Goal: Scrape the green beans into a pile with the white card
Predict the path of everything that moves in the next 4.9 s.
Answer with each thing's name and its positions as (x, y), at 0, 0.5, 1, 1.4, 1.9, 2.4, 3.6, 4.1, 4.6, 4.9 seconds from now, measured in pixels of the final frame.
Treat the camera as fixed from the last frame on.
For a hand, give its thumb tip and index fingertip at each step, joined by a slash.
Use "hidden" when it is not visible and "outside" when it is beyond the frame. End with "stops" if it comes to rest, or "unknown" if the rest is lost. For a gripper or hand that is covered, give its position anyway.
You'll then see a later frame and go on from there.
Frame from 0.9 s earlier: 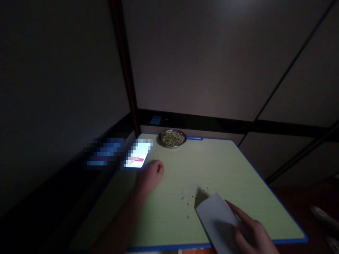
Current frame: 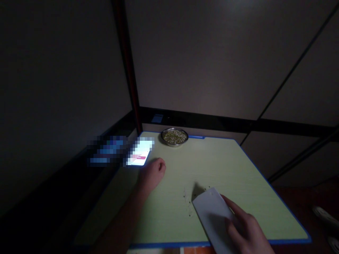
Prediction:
white card: (215, 218) (217, 217) (218, 216) (218, 218) (235, 215) (217, 221) (216, 203) (225, 173) (214, 198) (226, 193)
loose green beans: (191, 200) (190, 202) (190, 204) (190, 204) (190, 204) (191, 201) (188, 203) (188, 203) (208, 204) (212, 203)
right hand: (226, 221)/(221, 199) (228, 220)/(222, 197) (228, 217)/(223, 196) (229, 219)/(223, 197) (244, 210)/(240, 194) (226, 219)/(221, 200) (222, 200)/(221, 187) (238, 176)/(232, 171) (233, 206)/(220, 209) (248, 205)/(230, 200)

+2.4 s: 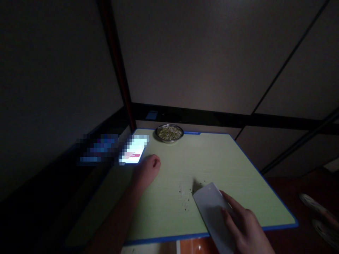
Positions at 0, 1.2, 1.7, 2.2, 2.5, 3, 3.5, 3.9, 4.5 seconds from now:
white card: (213, 214) (213, 196) (221, 167) (210, 192) (222, 186) (216, 194) (231, 188) (218, 190) (214, 209)
loose green beans: (188, 195) (185, 199) (185, 199) (205, 198) (208, 196) (209, 200) (207, 198) (210, 201) (214, 229)
right hand: (222, 211)/(217, 193) (218, 193)/(217, 181) (233, 169)/(227, 165) (229, 198)/(216, 202) (243, 196)/(226, 193) (237, 201)/(229, 205) (246, 190)/(235, 180) (229, 187)/(218, 181) (219, 197)/(211, 198)

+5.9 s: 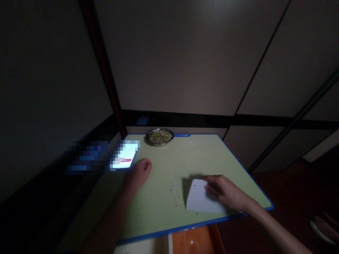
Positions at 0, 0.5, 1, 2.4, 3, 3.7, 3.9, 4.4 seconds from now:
white card: (202, 197) (202, 208) (198, 188) (196, 196) (191, 208) (191, 196) (190, 197) (188, 198)
loose green beans: (179, 201) (179, 201) (179, 201) (179, 201) (181, 225) (174, 206) (174, 207) (172, 214)
right hand: (208, 189)/(202, 189) (206, 196)/(200, 198) (206, 182)/(201, 180) (205, 190)/(201, 193) (196, 196)/(190, 199) (202, 190)/(194, 188) (202, 192)/(193, 189) (200, 193)/(190, 190)

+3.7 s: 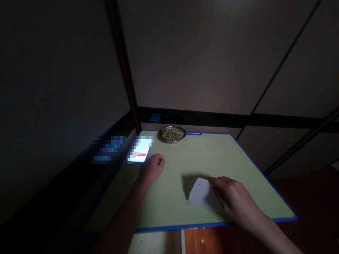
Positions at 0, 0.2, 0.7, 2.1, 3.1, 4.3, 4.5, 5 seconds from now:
white card: (204, 195) (203, 195) (202, 196) (206, 179) (197, 191) (186, 174) (190, 161) (171, 165)
loose green beans: (188, 202) (188, 203) (186, 210) (186, 210) hidden hidden hidden hidden
left hand: (162, 161)/(163, 163) (162, 161)/(163, 163) (162, 161)/(163, 163) (162, 161)/(163, 162) (162, 161)/(163, 163) (158, 158)/(160, 159) (157, 157)/(159, 158) (151, 155)/(153, 154)
right hand: (216, 190)/(207, 187) (216, 192)/(206, 188) (214, 193)/(204, 188) (215, 175)/(208, 172) (204, 182)/(195, 166) (191, 168)/(188, 170) (195, 157)/(191, 158) (179, 159)/(178, 161)

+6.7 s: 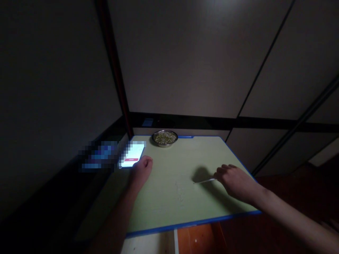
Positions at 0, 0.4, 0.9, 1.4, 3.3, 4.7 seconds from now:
white card: (206, 180) (206, 184) (208, 181) (199, 189) (202, 213) (206, 205)
right hand: (222, 180)/(216, 182) (220, 181)/(214, 184) (215, 181)/(203, 164) (203, 184)/(195, 163) (217, 213)/(214, 220) (202, 201)/(202, 201)

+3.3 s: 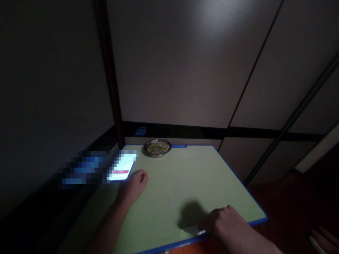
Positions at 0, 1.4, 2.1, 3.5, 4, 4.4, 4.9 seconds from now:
white card: (196, 229) (200, 220) (199, 193) (162, 205) (163, 188) (153, 184) (150, 177)
left hand: (145, 176)/(146, 178) (145, 176)/(145, 179) (144, 176)/(145, 178) (121, 179)/(125, 179) (126, 176)/(128, 178) (140, 176)/(143, 171) (137, 173)/(140, 163)
right hand: (211, 227)/(208, 236) (196, 216)/(196, 215) (200, 181)/(198, 179) (169, 190)/(170, 182) (164, 175)/(166, 172) (150, 178)/(153, 175) (161, 175)/(163, 180)

